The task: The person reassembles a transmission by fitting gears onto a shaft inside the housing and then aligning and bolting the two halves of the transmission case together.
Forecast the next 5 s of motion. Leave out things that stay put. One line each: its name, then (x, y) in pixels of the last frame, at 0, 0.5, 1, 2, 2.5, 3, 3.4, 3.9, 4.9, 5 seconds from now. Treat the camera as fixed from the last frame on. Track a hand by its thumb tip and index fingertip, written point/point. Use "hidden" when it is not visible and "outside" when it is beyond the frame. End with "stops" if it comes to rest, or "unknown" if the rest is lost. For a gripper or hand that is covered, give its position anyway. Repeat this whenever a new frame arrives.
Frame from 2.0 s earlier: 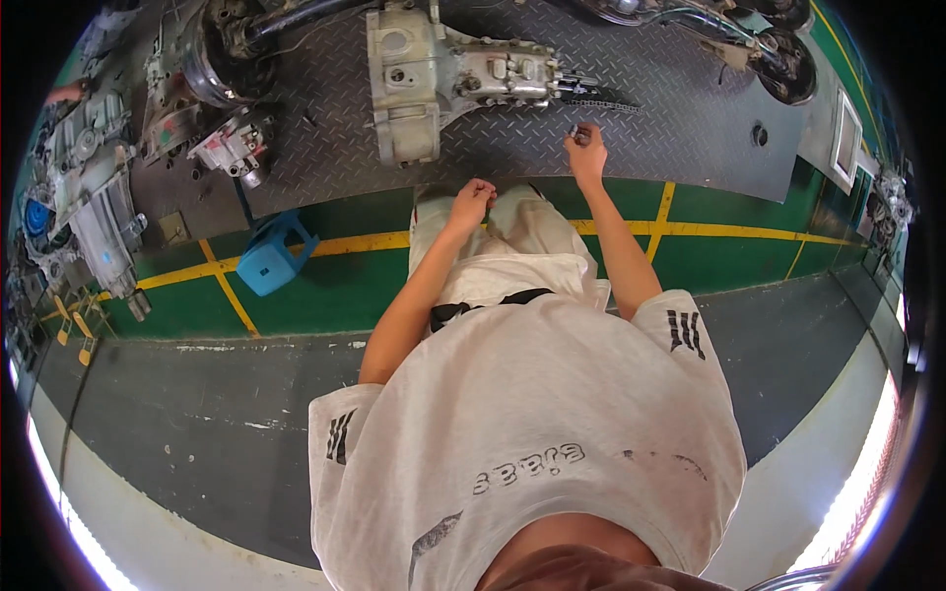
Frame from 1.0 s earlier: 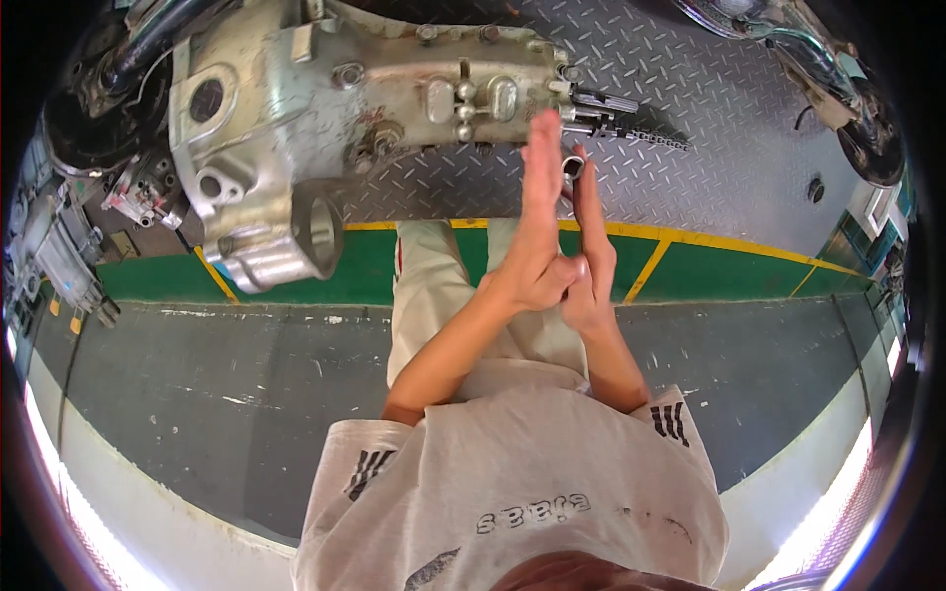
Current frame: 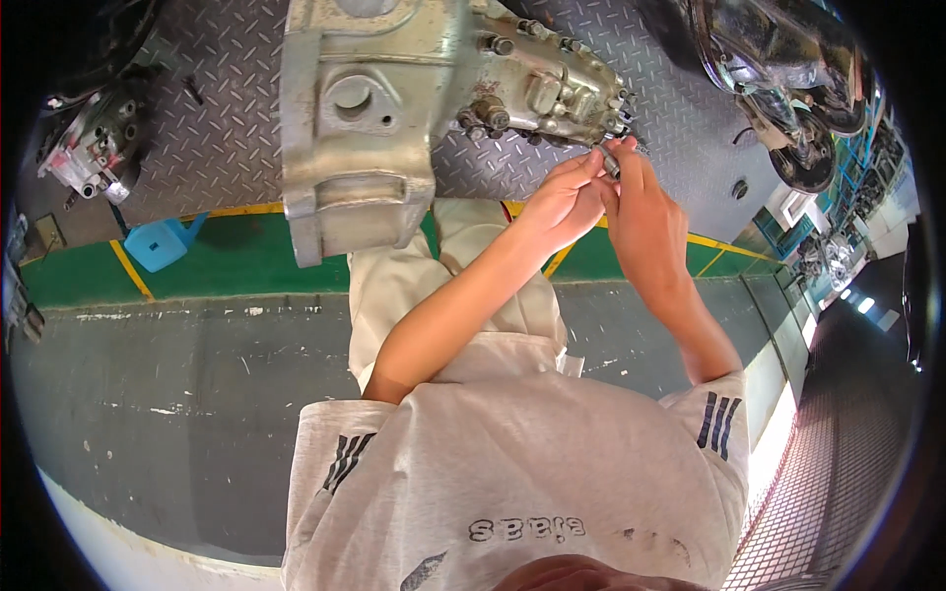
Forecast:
long steel socket: (608, 161) (612, 161) (620, 165) (611, 159) (610, 157) (666, 127) (637, 114) (642, 109) (644, 109) (645, 102)
left hand: (590, 147)/(627, 147) (597, 153)/(620, 160) (606, 144)/(623, 156) (593, 154)/(619, 146) (596, 155)/(607, 156) (618, 172)/(640, 168) (635, 153)/(659, 148) (631, 120)/(641, 94) stops
right hand: (608, 175)/(620, 161) (612, 173)/(633, 167) (613, 176)/(632, 157) (614, 172)/(635, 175) (613, 161)/(627, 176) (661, 141)/(681, 139) (640, 129)/(665, 130) (646, 125)/(663, 119) (647, 120)/(667, 120) (651, 114)/(672, 117)

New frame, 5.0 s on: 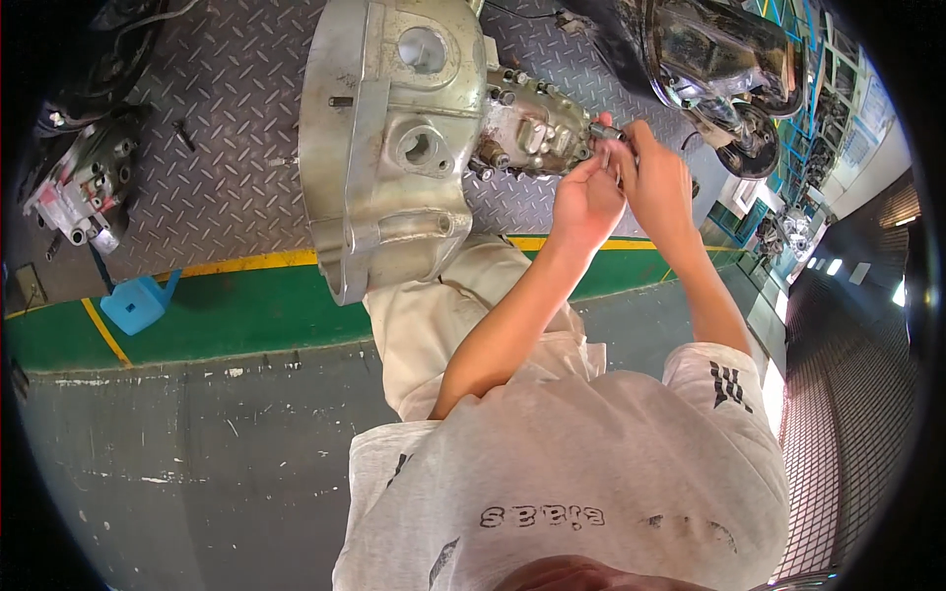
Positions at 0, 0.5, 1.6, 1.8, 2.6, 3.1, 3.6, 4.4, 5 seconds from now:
long steel socket: (608, 133) (594, 144) (596, 139) (603, 142) (600, 137) (604, 138) (604, 136) (525, 110) (522, 105)
left hand: (599, 150)/(601, 122) (583, 164)/(590, 136) (592, 157)/(594, 126) (596, 154)/(597, 125) (596, 157)/(598, 124) (600, 164)/(603, 129) (598, 164)/(601, 133) (580, 227)/(596, 201) (462, 352)/(503, 328)
right hand: (614, 144)/(631, 143) (591, 157)/(613, 150) (600, 156)/(616, 140) (607, 149)/(617, 136) (602, 150)/(612, 132) (603, 151)/(615, 133) (606, 149)/(613, 132) (540, 131)/(553, 106) (512, 124)/(546, 96)

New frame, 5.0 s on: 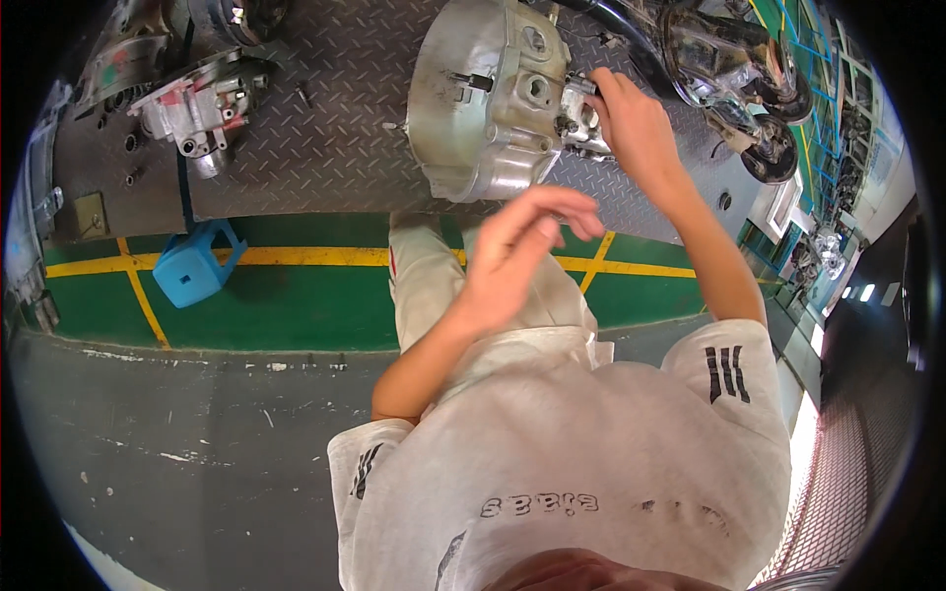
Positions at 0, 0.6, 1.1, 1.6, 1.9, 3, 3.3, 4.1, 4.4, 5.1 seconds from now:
left hand: (561, 224)/(589, 206) (500, 172)/(525, 170) (595, 125)/(596, 95) (591, 133)/(581, 93) (585, 132)/(574, 94) stops
right hand: (577, 97)/(597, 80) (573, 82)/(597, 83) (586, 77)/(603, 78) (575, 88)/(601, 85) (575, 91)/(602, 83) (583, 93)/(605, 86) (577, 95)/(592, 69) stops

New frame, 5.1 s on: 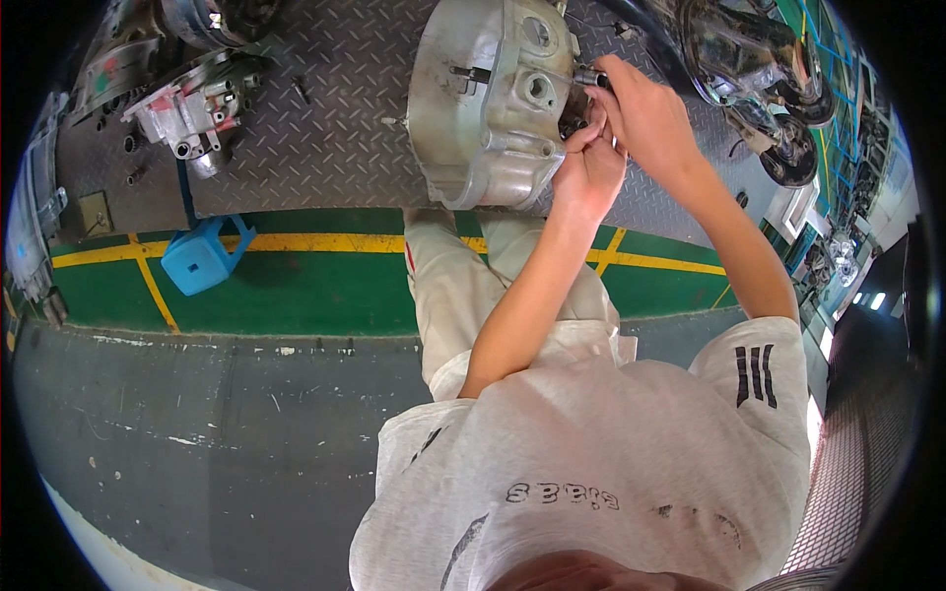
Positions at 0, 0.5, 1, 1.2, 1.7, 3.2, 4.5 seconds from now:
long steel socket: (590, 77) (589, 79) (595, 79) (600, 121) (576, 133) (586, 124) hidden
left hand: (598, 129)/(594, 94) (599, 130)/(598, 97) (589, 134)/(594, 98) (590, 156)/(598, 131) (563, 142)/(570, 141) (540, 133)/(575, 119) (528, 138)/(565, 120)
right hand: (589, 93)/(607, 73) (590, 94)/(607, 68) (602, 99)/(610, 82) (609, 135)/(603, 110) (597, 147)/(588, 126) (593, 143)/(594, 112) (602, 131)/(591, 109)

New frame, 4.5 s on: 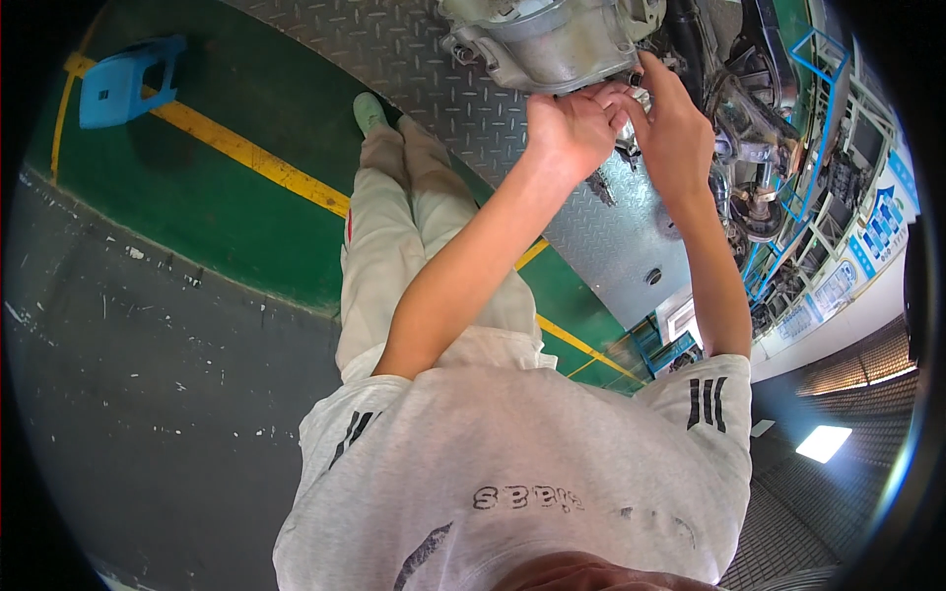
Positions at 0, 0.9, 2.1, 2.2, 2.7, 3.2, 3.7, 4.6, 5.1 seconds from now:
left hand: (555, 70)/(609, 68) (560, 51)/(600, 60) (534, 30)/(582, 31) (552, 38)/(598, 44) (548, 34)/(596, 41) (571, 35)/(625, 45) (534, 74)/(569, 85) (592, 105)/(615, 82) (606, 83)/(627, 73)
right hand: (640, 95)/(643, 70) (620, 85)/(634, 71) (601, 62)/(617, 56) (609, 71)/(627, 67) (605, 78)/(616, 78) (607, 74)/(611, 49) (626, 39)/(624, 31) (771, 57)/(760, 49) (658, 156)/(649, 152)

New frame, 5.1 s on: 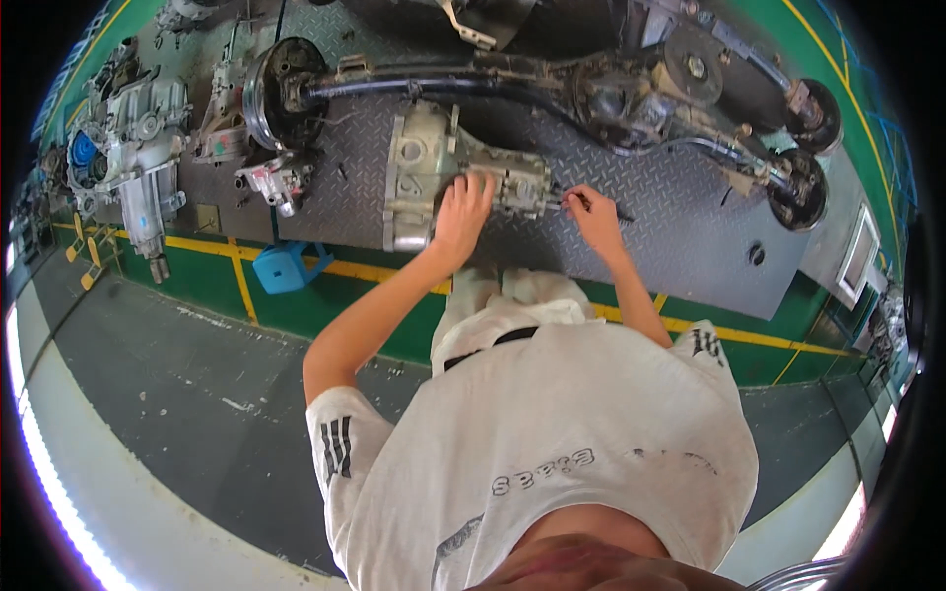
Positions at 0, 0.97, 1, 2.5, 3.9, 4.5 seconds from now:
left hand: (471, 200)/(477, 182) (453, 196)/(465, 180) (449, 193)/(459, 178) (465, 207)/(461, 197) (472, 226)/(473, 216) (481, 208)/(482, 204)
right hand: (571, 193)/(566, 194) (479, 318)/(476, 317) (479, 317)/(477, 316) (577, 192)/(577, 183) (589, 39)/(592, 40) (516, 281)/(517, 253)

